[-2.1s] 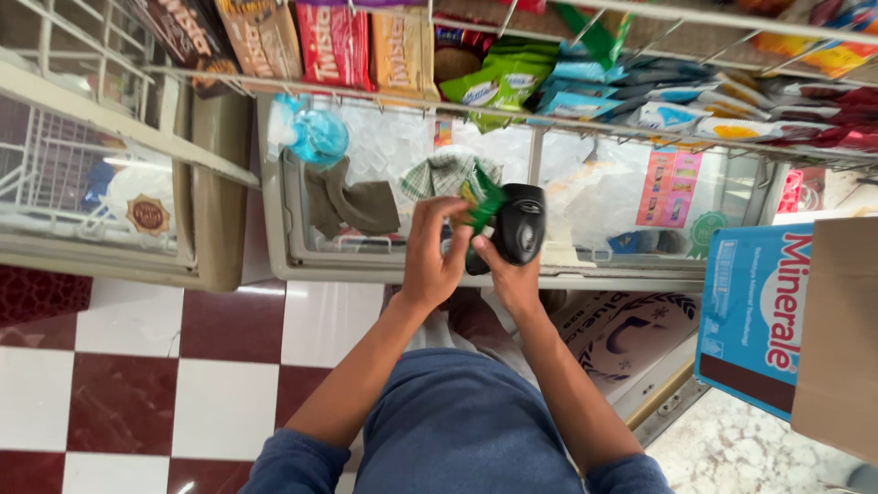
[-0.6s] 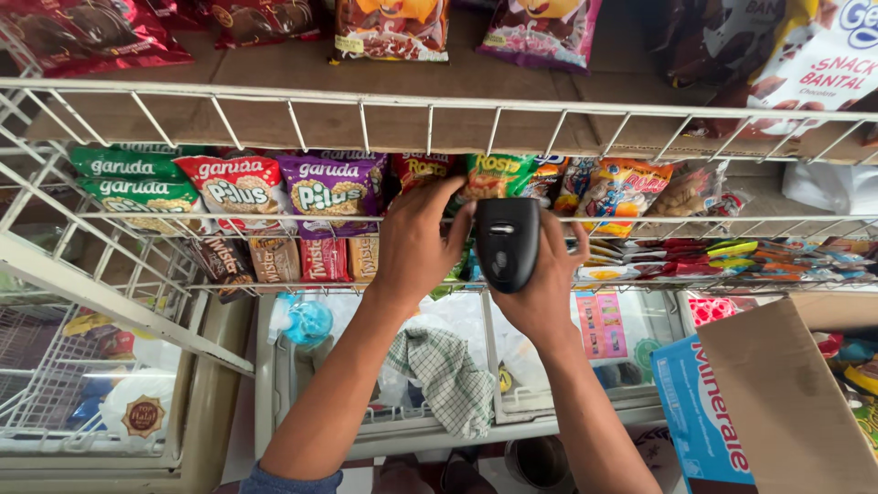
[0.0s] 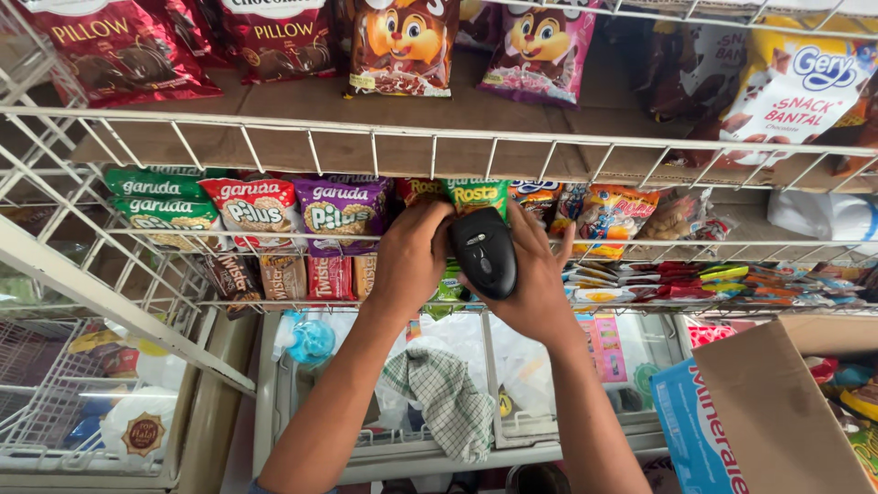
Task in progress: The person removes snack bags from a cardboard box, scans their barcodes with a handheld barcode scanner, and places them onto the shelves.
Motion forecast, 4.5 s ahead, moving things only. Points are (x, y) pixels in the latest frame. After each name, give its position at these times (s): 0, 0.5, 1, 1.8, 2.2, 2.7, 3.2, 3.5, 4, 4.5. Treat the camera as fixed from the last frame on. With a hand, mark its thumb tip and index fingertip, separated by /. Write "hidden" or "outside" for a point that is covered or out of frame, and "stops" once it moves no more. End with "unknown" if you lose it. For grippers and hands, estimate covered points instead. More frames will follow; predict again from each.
black handheld barcode scanner: (484, 252) (489, 263) (519, 276) (863, 468) (819, 431) (826, 432) outside outside (628, 389) (541, 380)
yellow and white Gery Snack Bantal bag: hidden hidden hidden (867, 384) (867, 384) (864, 388) outside (826, 312) (573, 381) (484, 411)
left hand: (443, 227)/(449, 215) (454, 221)/(443, 210) (461, 233)/(447, 233) (753, 384)/(783, 370) (786, 381)/(798, 366) (759, 397)/(802, 412) (843, 357)/(854, 345) (768, 294)/(762, 294) (540, 427)/(539, 428) (453, 410)/(433, 361)
right hand: (461, 281)/(485, 224) (477, 287)/(495, 232) (499, 289)/(515, 252) (853, 459)/(870, 419) (849, 476)/(840, 417) (848, 487)/(846, 428) outside (863, 449)/outside (595, 401)/(606, 377) (503, 415)/(511, 375)

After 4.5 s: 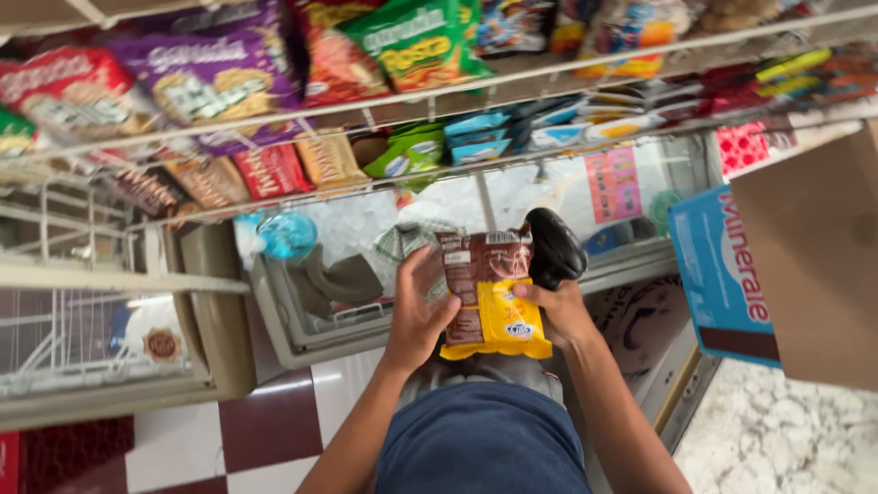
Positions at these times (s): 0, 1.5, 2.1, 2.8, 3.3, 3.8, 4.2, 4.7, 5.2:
black handheld barcode scanner: (554, 247) (583, 242) (524, 283) (545, 274) (583, 247) (702, 204) outside outside outside
yellow and white Gery Snack Bantal bag: (491, 295) (494, 301) (463, 267) (472, 262) (507, 273) (602, 141) outside outside outside
left hand: (457, 299)/(430, 246) (489, 272)/(488, 270) (450, 241)/(450, 237) (476, 264)/(473, 254) (512, 369)/(516, 325) (542, 212)/(539, 185) (842, 11)/outside outside outside
right hand: (513, 289)/(520, 243) (535, 262)/(553, 249) (498, 308)/(508, 307) (509, 294)/(510, 282) (541, 288)/(552, 260) (612, 208)/(652, 174) (833, 109)/outside outside outside

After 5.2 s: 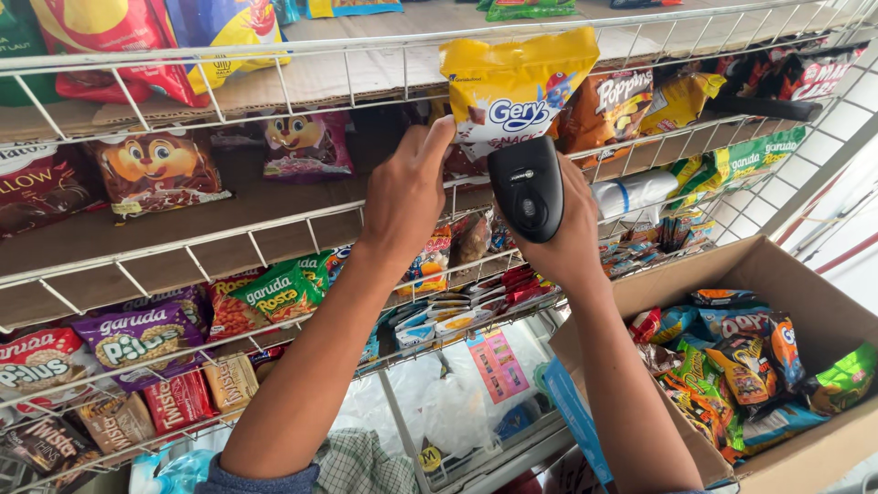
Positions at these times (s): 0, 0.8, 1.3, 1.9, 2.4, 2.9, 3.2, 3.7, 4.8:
black handheld barcode scanner: (527, 188) (521, 192) (518, 194) (526, 166) (524, 158) (527, 160) (511, 171) (517, 182) (713, 393)
yellow and white Gery Snack Bantal bag: (517, 99) (509, 102) (499, 109) (501, 96) (485, 112) (486, 107) (496, 105) (489, 117) hidden
brown Simba Choco Chips bag: (656, 361) (656, 361) (656, 361) hidden hidden hidden hidden hidden (640, 385)
left hand: (437, 158)/(452, 125) (463, 163)/(447, 118) (481, 146)/(454, 121) (460, 147)/(462, 101) (465, 146)/(449, 123) (469, 158)/(471, 110) (461, 167)/(463, 108) (469, 186)/(481, 127) (654, 388)/(662, 355)
right hand: (503, 206)/(524, 165) (510, 226)/(520, 158) (496, 224)/(509, 163) (507, 199)/(531, 94) (504, 193)/(517, 126) (507, 194)/(517, 121) (501, 203)/(521, 117) (510, 226)/(521, 115) (752, 430)/(720, 376)

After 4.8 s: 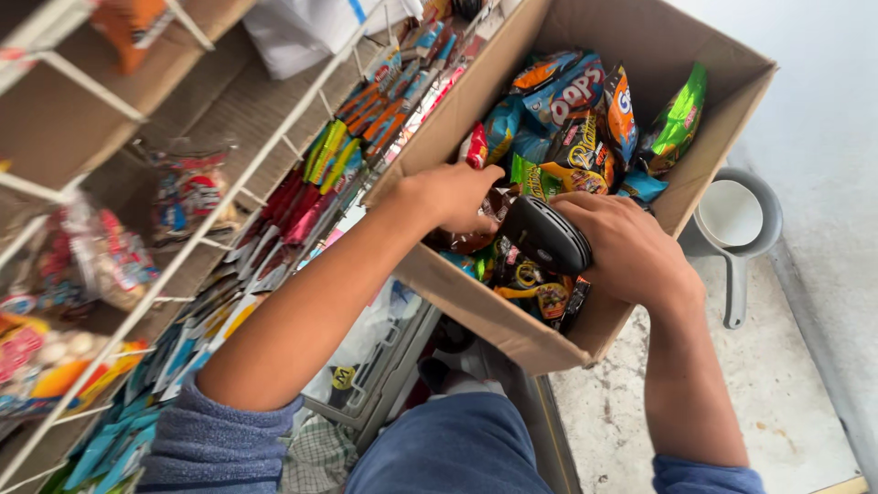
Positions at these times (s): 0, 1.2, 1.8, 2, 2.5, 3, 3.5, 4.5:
black handheld barcode scanner: (546, 235) (428, 394) (313, 364) (287, 376) (269, 389) (287, 366) (284, 380) (271, 477)
brown Simba Choco Chips bag: (480, 222) (356, 265) (233, 449) (230, 465) (232, 481) (231, 455) (209, 471) outside
left hand: (490, 231)/(498, 175) (371, 299)/(351, 260) (236, 475)/(218, 436) (234, 485)/(230, 451) (258, 490)/(238, 493) outside/(187, 462) (254, 484)/(193, 463) (254, 477)/(195, 467)
right hand: (586, 265)/(553, 210) (431, 362)/(380, 310) (300, 425)/(287, 376) (280, 436)/(268, 396) (272, 423)/(269, 403) (287, 414)/(280, 384) (284, 429)/(279, 395) outside

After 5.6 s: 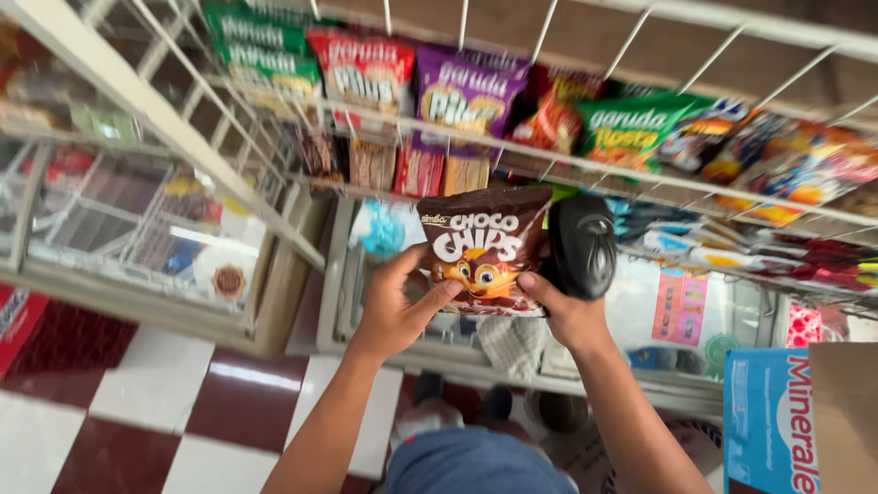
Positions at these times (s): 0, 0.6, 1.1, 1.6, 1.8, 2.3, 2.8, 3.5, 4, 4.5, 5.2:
black handheld barcode scanner: (580, 246) (790, 95) (788, 9) outside outside (715, 247) outside outside outside outside outside
brown Simba Choco Chips bag: (483, 252) outside hidden outside outside outside hidden hidden hidden hidden hidden
left hand: (458, 284)/(449, 244) (506, 41)/outside outside outside outside (668, 165)/(696, 144) (870, 395)/(869, 385) outside outside outside (860, 463)/outside
right hand: (522, 280)/(542, 249) (652, 92)/(724, 40) (639, 28)/outside (604, 28)/outside (609, 33)/outside (671, 233)/(731, 182) outside outside outside outside outside

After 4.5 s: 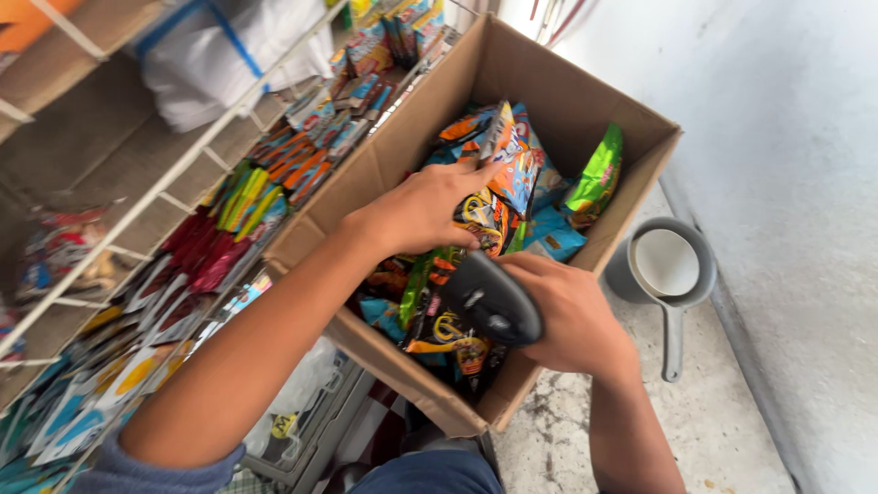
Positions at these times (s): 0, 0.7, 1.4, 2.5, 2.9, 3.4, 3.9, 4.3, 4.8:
black handheld barcode scanner: (491, 296) (499, 329) (309, 385) (270, 435) outside (261, 459) (242, 492) outside outside
orange, blue and black Gery snack packet: (510, 158) (262, 338) (266, 416) (208, 467) outside outside outside outside outside
orange and black snack bag with yellow lettering: (480, 220) outside outside outside stops
left hand: (471, 246)/(498, 159) outside/(204, 391) outside/(156, 488) outside/(204, 475) outside/(199, 473) outside outside outside outside
right hand: (518, 332)/(490, 274) (435, 373)/(433, 305) (290, 418)/(293, 398) (249, 474)/(248, 452) outside outside/(252, 478) outside outside outside

